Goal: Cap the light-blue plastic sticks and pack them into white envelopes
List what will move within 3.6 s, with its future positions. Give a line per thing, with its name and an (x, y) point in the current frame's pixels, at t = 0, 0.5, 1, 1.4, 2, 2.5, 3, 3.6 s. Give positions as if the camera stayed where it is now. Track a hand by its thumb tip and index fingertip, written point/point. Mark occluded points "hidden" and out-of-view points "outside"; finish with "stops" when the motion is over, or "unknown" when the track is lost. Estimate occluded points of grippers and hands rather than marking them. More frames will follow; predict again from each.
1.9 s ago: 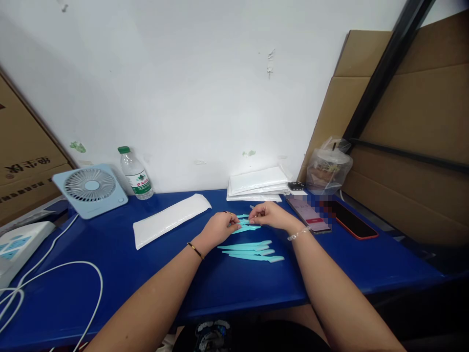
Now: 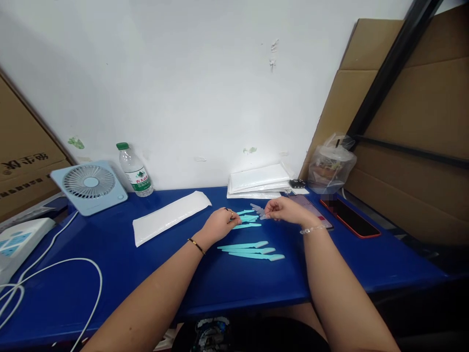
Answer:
light-blue plastic stick: (243, 246) (242, 247) (244, 221) (240, 218) hidden hidden hidden hidden
light-blue plastic stick: (249, 251) (249, 251) (249, 251) (249, 251) (251, 246) (241, 214) hidden hidden
light-blue plastic stick: (256, 256) (256, 256) (256, 256) (256, 256) (256, 256) (256, 256) (259, 250) (234, 206)
clear plastic cap: (262, 243) (262, 245) (261, 217) (266, 209) hidden hidden hidden hidden
clear plastic cap: (269, 249) (269, 249) (269, 249) (269, 249) (267, 245) (265, 211) hidden hidden
clear plastic cap: (278, 257) (278, 257) (278, 257) (278, 257) (278, 257) (278, 257) (277, 253) (266, 191)
left hand: (242, 221)/(240, 224) (242, 221)/(244, 212) (244, 224)/(241, 227) (238, 218)/(240, 218) (249, 245)/(246, 246) (238, 218)/(236, 219) (255, 252)/(251, 249) (233, 209)/(232, 215)
right hand: (266, 217)/(266, 217) (264, 244)/(262, 237) (258, 221)/(259, 220) (267, 208)/(268, 209) (264, 211)/(264, 213) (263, 210)/(264, 212) (264, 208)/(263, 210) (265, 196)/(262, 193)

